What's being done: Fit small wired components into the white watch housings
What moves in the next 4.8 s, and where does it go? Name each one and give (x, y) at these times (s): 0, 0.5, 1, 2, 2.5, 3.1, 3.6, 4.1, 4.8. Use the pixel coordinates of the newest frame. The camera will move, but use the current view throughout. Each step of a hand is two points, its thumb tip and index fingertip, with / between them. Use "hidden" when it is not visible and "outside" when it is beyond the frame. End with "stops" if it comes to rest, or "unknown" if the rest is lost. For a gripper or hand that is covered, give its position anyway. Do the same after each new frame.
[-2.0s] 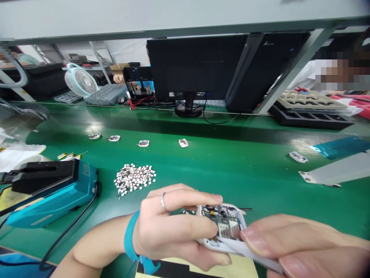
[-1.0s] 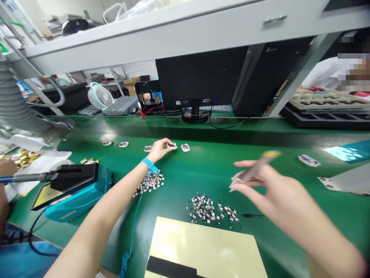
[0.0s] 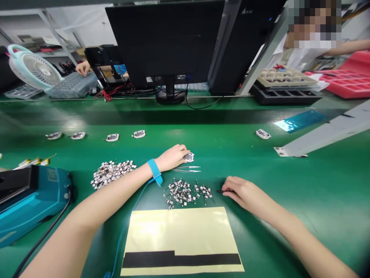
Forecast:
white watch housing: (188, 157) (188, 157) (197, 163) (200, 169) (200, 170) (203, 172) (203, 172) (199, 166) (199, 163)
metal tweezers with white tips: (188, 169) (188, 173) (169, 166) (163, 170) (163, 170) (163, 170) (163, 170) (169, 176) (185, 185)
black plastic pry tool: (221, 192) (203, 163) (207, 165) hidden hidden (217, 169) (219, 173) (212, 169) (211, 163)
left hand: (187, 160)/(191, 152) (179, 173)/(182, 172) (175, 179)/(176, 179) (197, 176)/(201, 177) (198, 179)/(200, 182) (197, 175)/(199, 178) (201, 175)/(203, 172) (173, 178)/(174, 177) (197, 165)/(198, 164)
right hand: (226, 190)/(225, 194) (202, 162)/(199, 161) (196, 167)/(195, 158) (202, 168)/(201, 171) (208, 170)/(205, 171) (210, 174)/(207, 167) (204, 179)/(203, 168) (201, 173)/(202, 163) (199, 170)/(199, 159)

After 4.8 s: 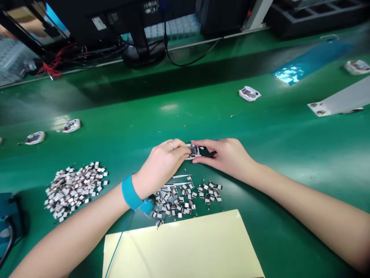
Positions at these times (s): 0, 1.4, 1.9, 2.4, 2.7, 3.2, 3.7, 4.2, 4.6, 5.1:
black plastic pry tool: (212, 154) (215, 159) (213, 158) (213, 158) (213, 158) (213, 158) (213, 159) (213, 158) (213, 158) (218, 142)
right hand: (194, 160)/(192, 143) (196, 158)/(196, 149) (193, 161)/(193, 145) (194, 161)/(193, 146) (194, 161)/(194, 146) (194, 161)/(193, 146) (193, 162)/(193, 146) (194, 162)/(193, 146) (194, 162)/(194, 146) (213, 146)/(205, 140)

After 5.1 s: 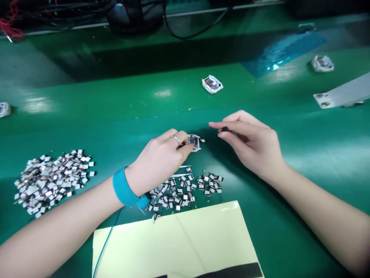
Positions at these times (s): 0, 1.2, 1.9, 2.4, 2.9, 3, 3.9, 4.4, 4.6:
white watch housing: (193, 143) (194, 142) (181, 153) (173, 142) (174, 166) (174, 163) (180, 173) (157, 162) (122, 141)
metal tweezers with white tips: (178, 171) (178, 171) (178, 171) (178, 171) (178, 171) (178, 171) (178, 171) (178, 171) (159, 170)
black plastic pry tool: (224, 130) (208, 143) hidden hidden hidden hidden hidden hidden hidden
left hand: (189, 150)/(191, 148) (186, 150)/(187, 150) (172, 152)/(196, 144) (169, 167)/(170, 94) unknown
right hand: (218, 134)/(209, 127) (197, 146)/(200, 148) (189, 180)/(181, 169) (181, 149)/(174, 146) unknown

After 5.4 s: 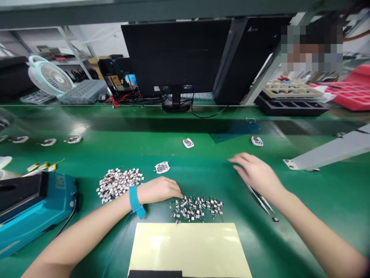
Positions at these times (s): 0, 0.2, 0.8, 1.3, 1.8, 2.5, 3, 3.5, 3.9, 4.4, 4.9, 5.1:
white watch housing: (188, 143) (187, 144) (208, 176) (206, 177) (205, 181) stops
black plastic pry tool: hidden hidden hidden hidden hidden hidden hidden hidden hidden hidden (229, 178) (219, 181)
small wired component: (183, 198) (179, 190) (201, 182) (204, 180) (206, 179) stops
left hand: (180, 196)/(186, 203) (178, 190)/(186, 191) (199, 182)/(202, 183) (202, 186)/(205, 186) (203, 180)/(205, 180) (205, 183)/(206, 183) (206, 184)/(205, 184) (205, 184)/(204, 184) (206, 184)/(204, 185) (206, 185)/(204, 185) (201, 184)/(205, 185) (200, 186)/(204, 185)
right hand: (233, 167)/(227, 163) (196, 145)/(183, 142) (208, 183)/(209, 173) (211, 178)/(210, 179) (208, 190)/(207, 175) (208, 188)/(206, 176) (208, 188)/(207, 178) (208, 188)/(207, 178) (208, 188)/(207, 179) (212, 184)/(210, 177) (220, 181)/(218, 175) (214, 184)/(214, 181)

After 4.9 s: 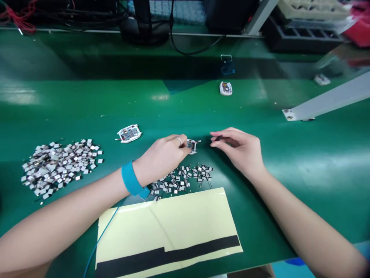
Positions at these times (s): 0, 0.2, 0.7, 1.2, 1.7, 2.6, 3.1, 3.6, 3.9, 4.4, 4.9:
white watch housing: (190, 146) (191, 148) (191, 147) (191, 148) (191, 147) (192, 147) (191, 148) (189, 152) (183, 150) (189, 146) (195, 146)
black plastic pry tool: (223, 139) (209, 144) (206, 148) (207, 145) (212, 140) (207, 147) (202, 147) hidden hidden hidden hidden
left hand: (184, 151)/(190, 152) (183, 153)/(188, 152) (183, 154)/(183, 155) (184, 153)/(186, 154) (188, 152)/(190, 152) (190, 152)/(189, 152) (187, 152)/(186, 153) (180, 152)/(197, 135) (179, 157)/(197, 125) (183, 157)/(194, 119) (190, 160)/(198, 115)
right hand: (210, 144)/(207, 136) (202, 150)/(202, 145) (195, 153)/(196, 150) (199, 146)/(201, 145) (206, 141)/(208, 139) (199, 148)/(201, 147) (196, 147)/(199, 152) (215, 135)/(211, 137) (188, 150)/(188, 147) (198, 139)/(196, 144) (201, 133)/(192, 133)

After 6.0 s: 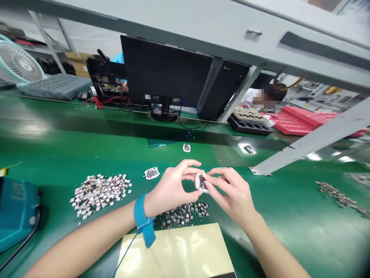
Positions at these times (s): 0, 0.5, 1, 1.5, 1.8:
white watch housing: (202, 183) (207, 230) (175, 182) (168, 179) (168, 179)
white watch housing: (187, 148) (187, 148) (187, 148) (188, 154) (200, 188)
left hand: (202, 196)/(203, 169) (206, 247)/(208, 209) (176, 187)/(182, 177) (179, 203)/(185, 211) (179, 201)/(185, 203)
right hand: (209, 183)/(205, 181) (211, 220)/(212, 221) (201, 158)/(187, 155) (189, 160)/(184, 153) (200, 195)/(195, 182)

